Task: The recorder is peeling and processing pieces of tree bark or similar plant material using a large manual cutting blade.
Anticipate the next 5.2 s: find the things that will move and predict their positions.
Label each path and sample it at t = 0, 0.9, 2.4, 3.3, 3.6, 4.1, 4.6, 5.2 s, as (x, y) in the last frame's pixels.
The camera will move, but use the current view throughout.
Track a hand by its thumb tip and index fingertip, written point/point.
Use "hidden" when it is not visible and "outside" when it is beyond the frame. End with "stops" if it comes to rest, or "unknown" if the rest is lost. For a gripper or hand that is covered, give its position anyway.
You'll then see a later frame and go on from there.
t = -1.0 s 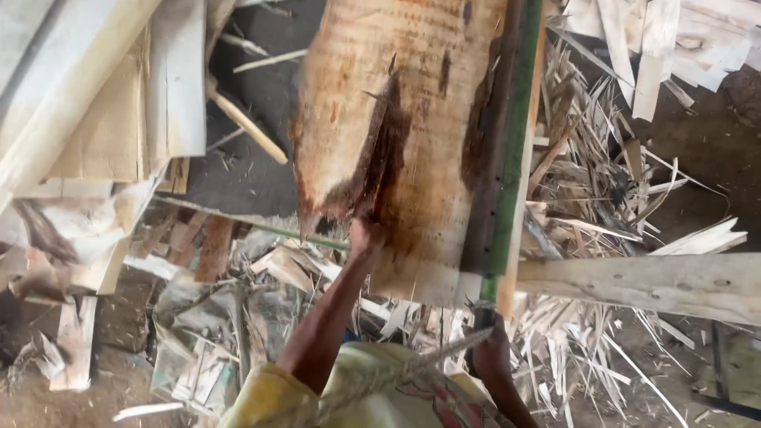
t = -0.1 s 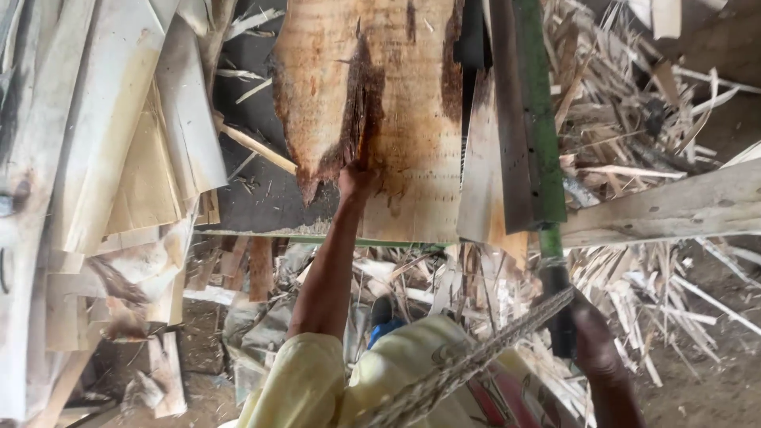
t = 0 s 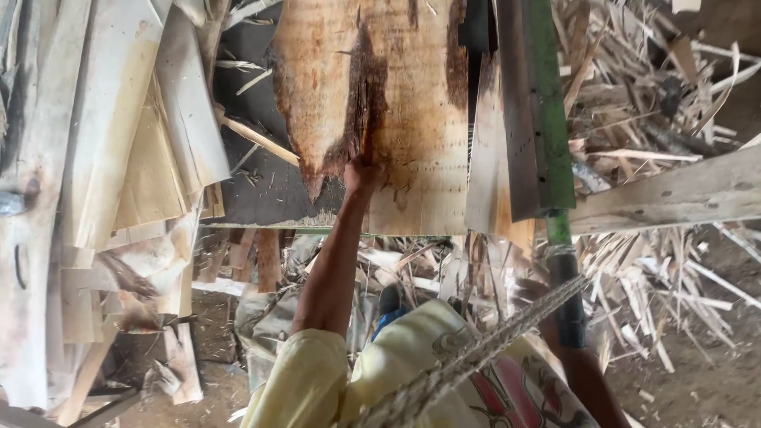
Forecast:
green cutter blade with black handle: (539, 137) (556, 96) stops
wide veneer sheet with dark bark streak: (378, 101) (367, 98) (320, 103) (339, 101) (304, 111) (187, 44) (226, 61) (226, 61)
narrow orange and white veneer piece: (487, 149) (487, 149) (487, 149) (487, 149) (487, 149) (487, 149) (487, 149) (624, 85)
left hand: (380, 165)/(375, 161) (363, 160)/(358, 155) (273, 223)/(277, 217) (329, 242)/(329, 239) (303, 233)/(320, 225) (286, 229)/(305, 217) (461, 250)/(460, 226) (512, 217)/(519, 205)
right hand: (560, 297)/(531, 269) (494, 216)/(492, 226) (453, 157)/(464, 131) (368, 194)/(410, 140) (294, 192)/(307, 108) (267, 263)/(262, 224) (479, 295)/(478, 290) (529, 239)/(545, 203)

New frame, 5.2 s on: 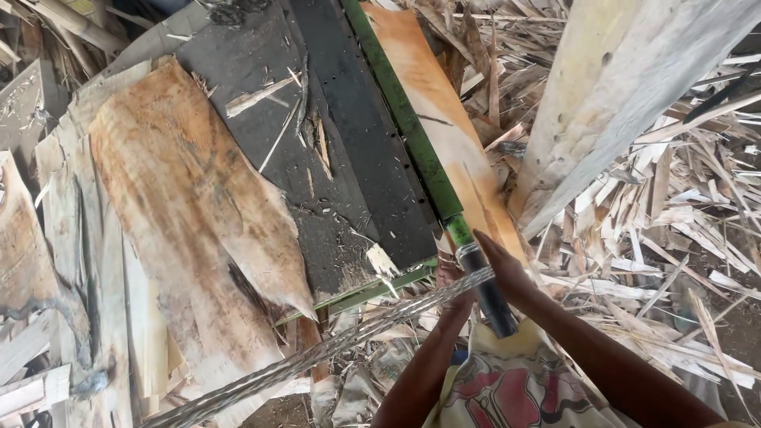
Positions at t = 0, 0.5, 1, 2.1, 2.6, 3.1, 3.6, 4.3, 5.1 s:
narrow orange and white veneer piece: (449, 131) (445, 132) (455, 132) (459, 123) (476, 124) (387, 44) (301, 142) (311, 182) (311, 199)
left hand: (452, 253)/(458, 238) (483, 248)/(469, 233) (478, 262)/(466, 246) (503, 170)/(477, 164) (468, 114)/(465, 120) (324, 89)/(318, 58) (279, 266)/(276, 260) (283, 348)/(296, 339) (393, 291)/(403, 282)
right hand: (481, 265)/(477, 229) (469, 270)/(470, 250) (472, 256)/(468, 261) (501, 231)/(505, 234) (536, 236)/(539, 216) (505, 132)/(489, 106) (482, 188)/(470, 178) (455, 267)/(452, 255) (303, 313)/(305, 306)

